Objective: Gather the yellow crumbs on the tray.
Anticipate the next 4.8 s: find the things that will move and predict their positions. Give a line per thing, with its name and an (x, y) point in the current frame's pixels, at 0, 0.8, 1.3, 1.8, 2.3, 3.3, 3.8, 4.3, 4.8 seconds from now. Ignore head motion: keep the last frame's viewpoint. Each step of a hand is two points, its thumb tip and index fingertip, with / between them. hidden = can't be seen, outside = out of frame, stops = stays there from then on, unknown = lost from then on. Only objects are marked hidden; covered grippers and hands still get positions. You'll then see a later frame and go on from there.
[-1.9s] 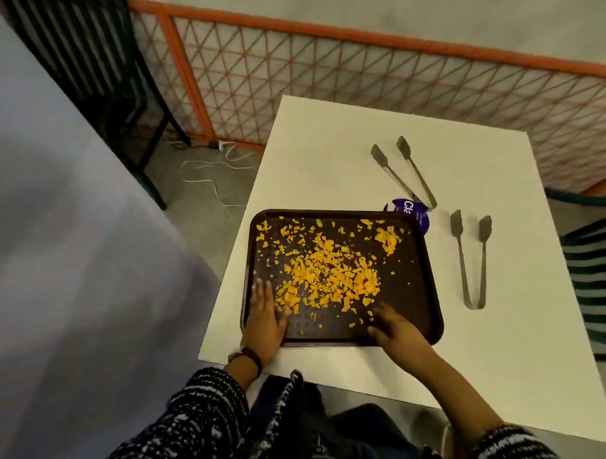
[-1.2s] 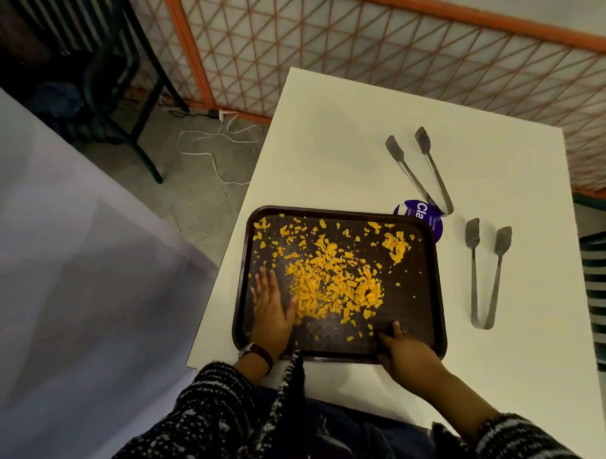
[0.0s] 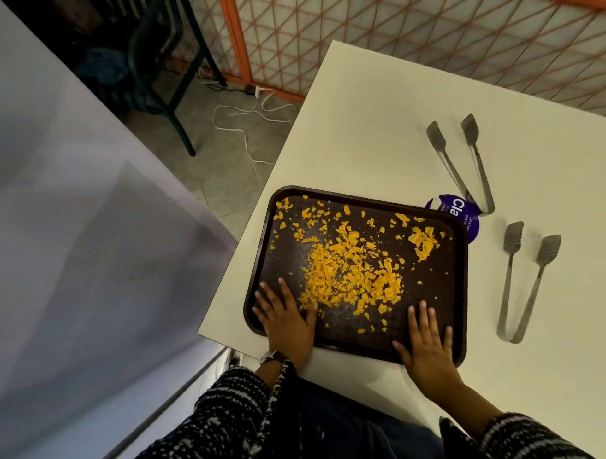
yellow crumbs: (348, 272) (353, 271) (352, 272) (365, 268) (350, 268) (350, 269) (360, 272) (349, 270) (348, 271)
left hand: (314, 302)/(275, 278) (310, 271)/(280, 249) (311, 249)/(281, 225) (345, 267)/(325, 232) (312, 260)/(296, 232) (308, 231)/(287, 206) (342, 246)/(327, 217) (317, 238)/(294, 214) (317, 220)/(294, 197)
right hand: (397, 337)/(413, 310) (398, 340)/(412, 309) (398, 340)/(414, 308) (396, 334)/(421, 302) (378, 285)/(402, 264) (393, 273)/(418, 252) (399, 290)/(427, 266) stops

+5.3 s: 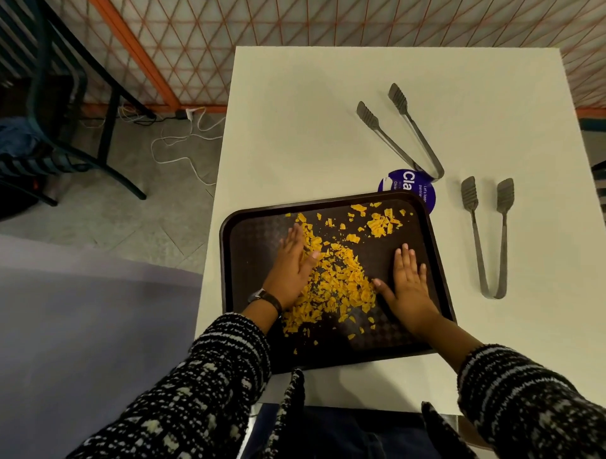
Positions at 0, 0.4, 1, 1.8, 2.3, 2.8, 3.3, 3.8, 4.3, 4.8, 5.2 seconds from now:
yellow crumbs: (334, 281) (324, 278) (323, 275) (323, 281) (326, 285) (317, 284) (330, 280) (315, 281) (310, 282) stops
left hand: (317, 249)/(299, 221) (283, 250)/(264, 227) (279, 253)/(260, 231) (313, 236)/(289, 211) (316, 249)/(313, 228) (299, 248)/(281, 221) (306, 259)/(297, 233) (279, 279)/(266, 255) (268, 290)/(256, 265) (275, 303)/(263, 276) (276, 318)/(261, 290)
right hand: (374, 279)/(398, 247) (371, 229)/(395, 205) (360, 222)/(383, 200) (320, 244)/(324, 216) (316, 235)/(313, 211) (331, 256)/(326, 235) (368, 267)/(383, 246) (348, 268)/(360, 242) (328, 295)/(347, 265) (372, 308)/(401, 283) (318, 297)/(345, 272)

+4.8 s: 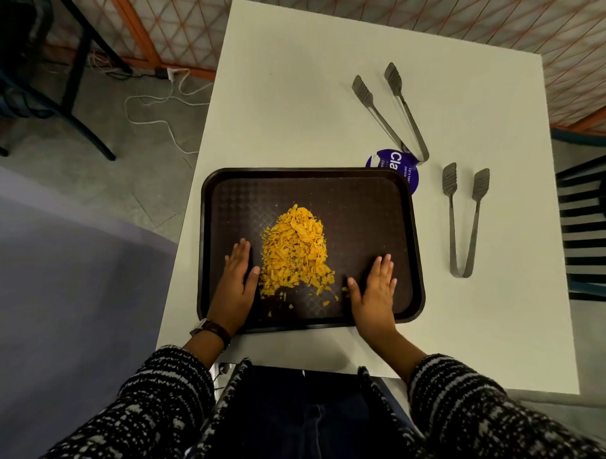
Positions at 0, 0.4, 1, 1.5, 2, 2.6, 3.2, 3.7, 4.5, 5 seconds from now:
yellow crumbs: (295, 251) (292, 249) (293, 251) (301, 247) (300, 242) (294, 241) (308, 241) (299, 250) (314, 242) (314, 221)
left hand: (256, 265)/(245, 239) (256, 280)/(242, 252) (266, 320)/(249, 252) (298, 303)/(280, 240) (302, 273)/(275, 223) (280, 266)/(255, 236) (301, 242)/(278, 214) (274, 245)/(256, 218) (308, 230)/(310, 209) (309, 228)/(310, 213)
right hand: (350, 278)/(379, 258) (299, 263)/(328, 242) (317, 303)/(326, 235) (325, 290)/(357, 241) (294, 303)/(326, 250) (291, 272)/(319, 235) (332, 263)/(354, 239) (296, 221)/(301, 196) (315, 250)/(328, 235) (307, 234)/(317, 217)

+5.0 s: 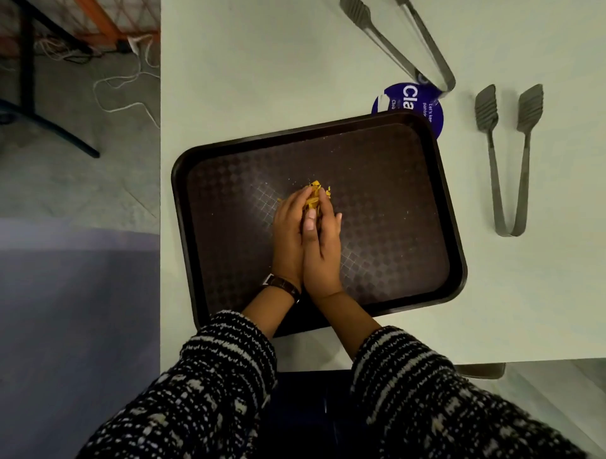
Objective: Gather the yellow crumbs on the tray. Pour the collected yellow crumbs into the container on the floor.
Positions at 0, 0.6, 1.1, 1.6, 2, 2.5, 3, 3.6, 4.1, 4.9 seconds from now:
yellow crumbs: (315, 196) (312, 207) (318, 174) (316, 172) (338, 168) (413, 188) (515, 284) (470, 339) (427, 311) (427, 311)
left hand: (310, 206)/(309, 186) (297, 190)/(310, 174) (305, 147)/(322, 125) (279, 145)/(318, 118) (320, 146)/(362, 117) (533, 221)/outside outside (584, 381)/(598, 383) (501, 346)/(501, 338) (513, 361)/(499, 347)
right hand: (308, 215)/(318, 190) (330, 187)/(316, 174) (336, 136)/(318, 127) (339, 126)/(321, 126) (396, 132)/(368, 127) outside outside (595, 390)/(604, 392) (518, 360)/(502, 348) (535, 356)/(503, 340)

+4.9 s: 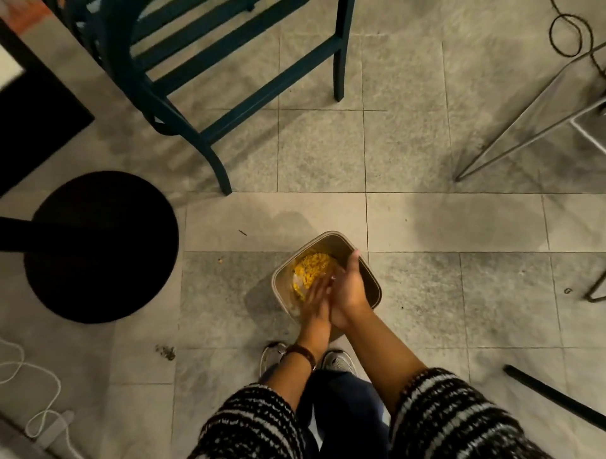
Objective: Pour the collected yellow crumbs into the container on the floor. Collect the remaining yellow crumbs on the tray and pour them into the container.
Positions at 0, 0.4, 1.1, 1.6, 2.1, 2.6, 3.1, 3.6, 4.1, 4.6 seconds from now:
left hand: (334, 279)/(325, 270) (315, 273)/(336, 266) unknown
right hand: (354, 249)/(322, 257) (427, 237)/(359, 231) unknown

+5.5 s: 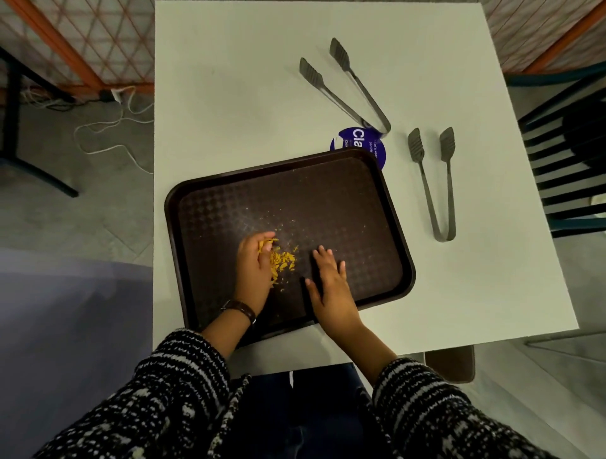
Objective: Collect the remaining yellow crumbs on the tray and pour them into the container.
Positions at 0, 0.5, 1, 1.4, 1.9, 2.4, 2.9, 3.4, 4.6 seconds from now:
small bunch of yellow crumbs: (270, 250) (236, 253) (237, 253) (237, 246) (263, 231) (306, 280) (473, 356) (523, 389) hidden
small bunch of yellow crumbs: (283, 262) (261, 276) (275, 259) (288, 244) (308, 221) (354, 277) (536, 385) (565, 412) hidden
left hand: (267, 242)/(275, 233) (230, 241)/(235, 229) (228, 242)/(235, 229) (229, 234)/(236, 222) (252, 215)/(260, 203) (301, 271)/(316, 263) (487, 351)/(518, 355) (539, 387)/(556, 389) (505, 350)/(500, 339)
right hand: (307, 276)/(316, 247) (250, 283)/(253, 242) (269, 275)/(253, 256) (286, 240)/(282, 230) (311, 202)/(293, 201) (354, 252)/(335, 250) (531, 356)/(519, 350) (563, 396)/(556, 390) (489, 363)/(478, 360)

